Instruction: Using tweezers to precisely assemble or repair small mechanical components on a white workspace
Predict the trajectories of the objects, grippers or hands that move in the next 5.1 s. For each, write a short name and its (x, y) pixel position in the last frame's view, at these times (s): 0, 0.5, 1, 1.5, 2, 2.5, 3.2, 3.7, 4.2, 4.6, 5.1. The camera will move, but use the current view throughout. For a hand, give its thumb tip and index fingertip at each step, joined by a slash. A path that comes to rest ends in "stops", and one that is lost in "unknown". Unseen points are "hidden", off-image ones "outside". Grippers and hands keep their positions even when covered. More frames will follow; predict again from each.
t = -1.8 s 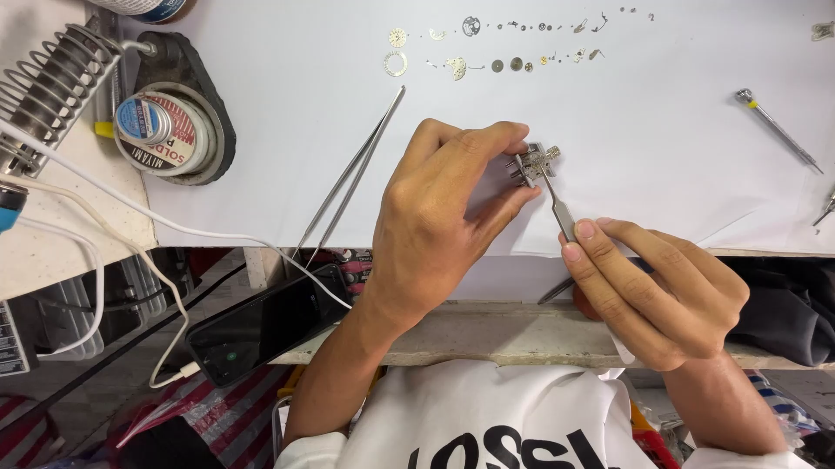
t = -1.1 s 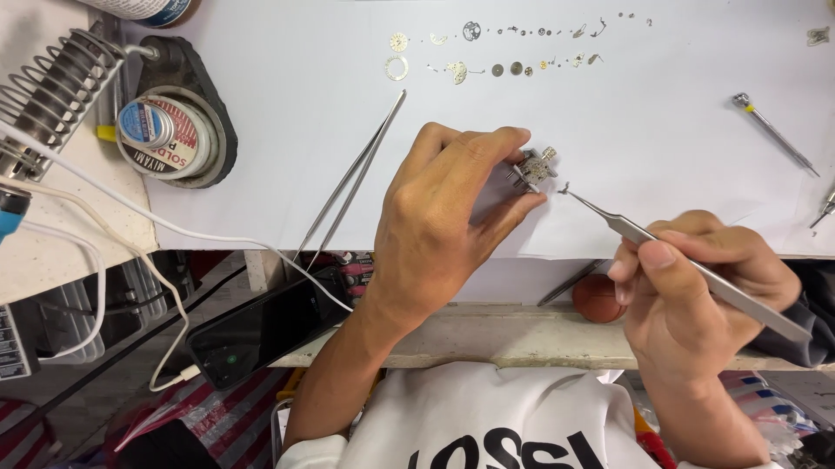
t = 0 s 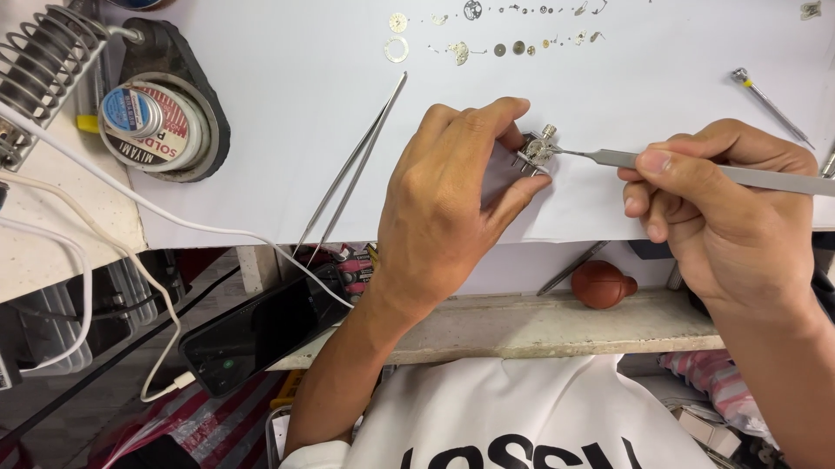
flat-handled steel tweezers: (702, 171) (695, 169) (692, 167) (697, 176) (612, 253) (605, 249) (597, 248) (593, 249) stops
right hand: (650, 157)/(663, 171) (646, 156)/(666, 173) (651, 154)/(667, 170) (663, 169)/(674, 171) (591, 223)/(596, 229) (589, 218)/(593, 223) (591, 238)/(581, 223) (591, 250)/(580, 225) stops

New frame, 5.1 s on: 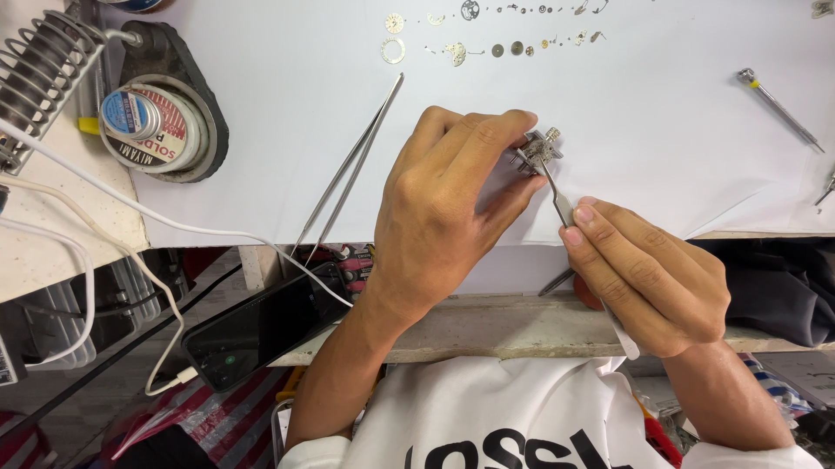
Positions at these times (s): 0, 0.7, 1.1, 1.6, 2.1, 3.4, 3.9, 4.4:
left hand: (547, 165)/(528, 127) (552, 165)/(524, 141) (548, 167)/(526, 140) (544, 164)/(529, 139) (546, 161)/(532, 140) (547, 172)/(527, 143) (548, 164)/(531, 142) (534, 158)/(535, 153)
right hand: (585, 257)/(574, 233) (583, 253)/(573, 234) (576, 231)/(568, 236) (575, 230)/(564, 236) (575, 230)/(566, 237) (579, 258)/(565, 238) (581, 256)/(566, 238) (578, 250)/(565, 238)

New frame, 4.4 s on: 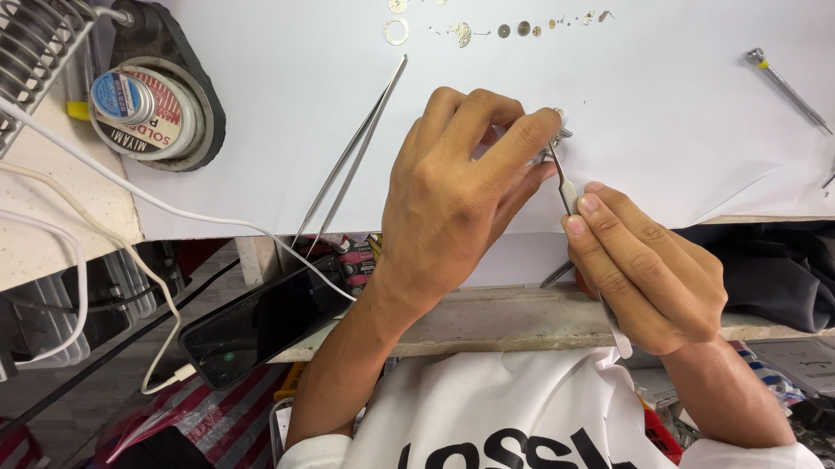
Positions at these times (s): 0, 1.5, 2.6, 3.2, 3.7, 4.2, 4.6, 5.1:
flat-handled steel tweezers: (586, 249) (639, 242) (649, 236) (651, 236) (652, 235) stops
right hand: (589, 235)/(575, 222) (607, 207)/(621, 205) (611, 195)/(626, 197) (611, 194)/(626, 195) (610, 193)/(627, 193) (614, 195)/(632, 191) stops

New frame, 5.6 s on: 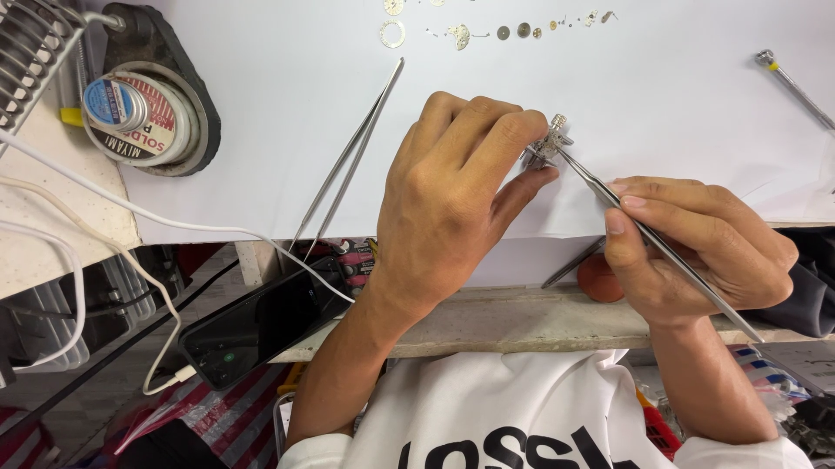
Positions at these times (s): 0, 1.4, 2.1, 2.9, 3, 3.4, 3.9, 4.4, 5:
flat-handled steel tweezers: (659, 244) (656, 244) (652, 248) (632, 249) (641, 249) (652, 251) (667, 254) stops
metal holder with watch movement: (548, 142) (549, 141) (562, 141) stops
left hand: (553, 148)/(536, 140) (553, 149)/(543, 139) (538, 146)/(552, 152) (543, 140)/(562, 153) (534, 146)/(560, 152) (543, 155)/(552, 144) (544, 154)/(553, 146) (548, 147)/(561, 149) (547, 145)/(560, 147)
right hand: (618, 201)/(631, 202) (614, 199)/(631, 201) (621, 210)/(635, 214) (610, 213)/(621, 219) (615, 214)/(629, 216) (617, 210)/(637, 213) stops

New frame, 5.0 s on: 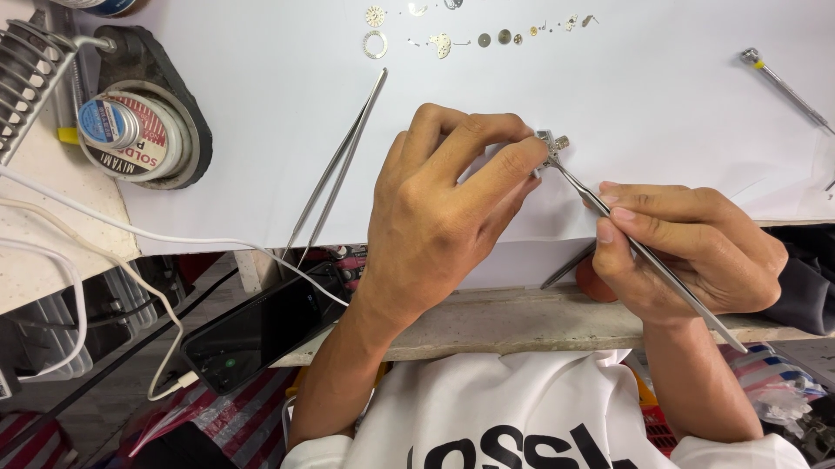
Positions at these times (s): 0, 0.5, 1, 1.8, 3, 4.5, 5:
flat-handled steel tweezers: (648, 255) (650, 256) (666, 235) (698, 204) (689, 216) stops
metal holder with watch movement: (543, 147) (542, 148) (535, 159) (533, 158) stops
left hand: (528, 152)/(537, 154) (523, 153)/(535, 156) (560, 185)/(533, 133) (537, 164)/(520, 144) stops
right hand: (606, 211)/(622, 215) (608, 211)/(624, 216) (622, 208)/(659, 181) (641, 176)/(651, 176) (612, 184)/(633, 182) (620, 184)/(638, 181) (621, 189)/(641, 182)

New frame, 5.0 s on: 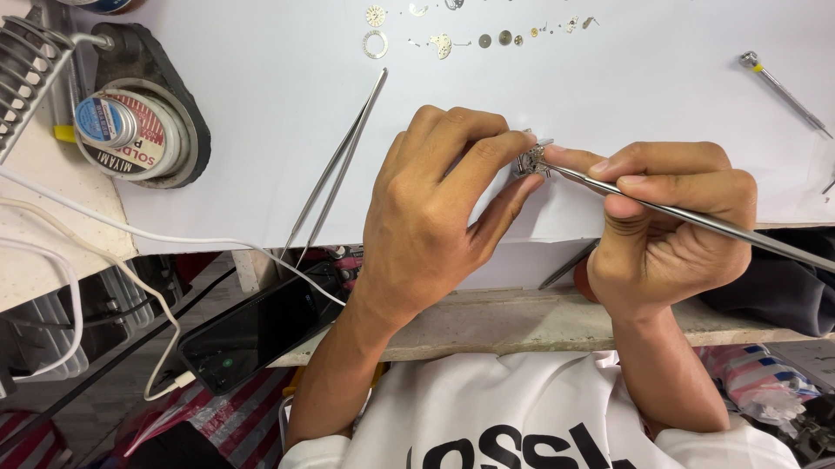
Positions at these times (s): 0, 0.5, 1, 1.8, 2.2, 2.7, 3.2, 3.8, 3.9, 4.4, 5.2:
flat-handled steel tweezers: (691, 216) (696, 210) (728, 209) (633, 273) (633, 272) (635, 272) (637, 270) (638, 270) (640, 270) (641, 269) (621, 271)
metal holder with watch movement: (530, 158) (534, 156) (539, 161) stops
left hand: (540, 164)/(523, 143) (549, 169)/(519, 144) (547, 171)/(534, 132) (535, 167)/(535, 172) (534, 165)/(537, 171) (535, 168)/(540, 170) (539, 167)/(541, 164) (540, 166)/(539, 158) stops
right hand: (623, 191)/(643, 184) (637, 188)/(651, 176) (676, 193)/(727, 180) (584, 218)/(610, 233) (583, 221)/(616, 234) (584, 221)/(612, 232) (584, 222)/(612, 230) (584, 219)/(612, 231) (586, 217)/(616, 230) (590, 215)/(617, 227) (576, 220)/(602, 235)

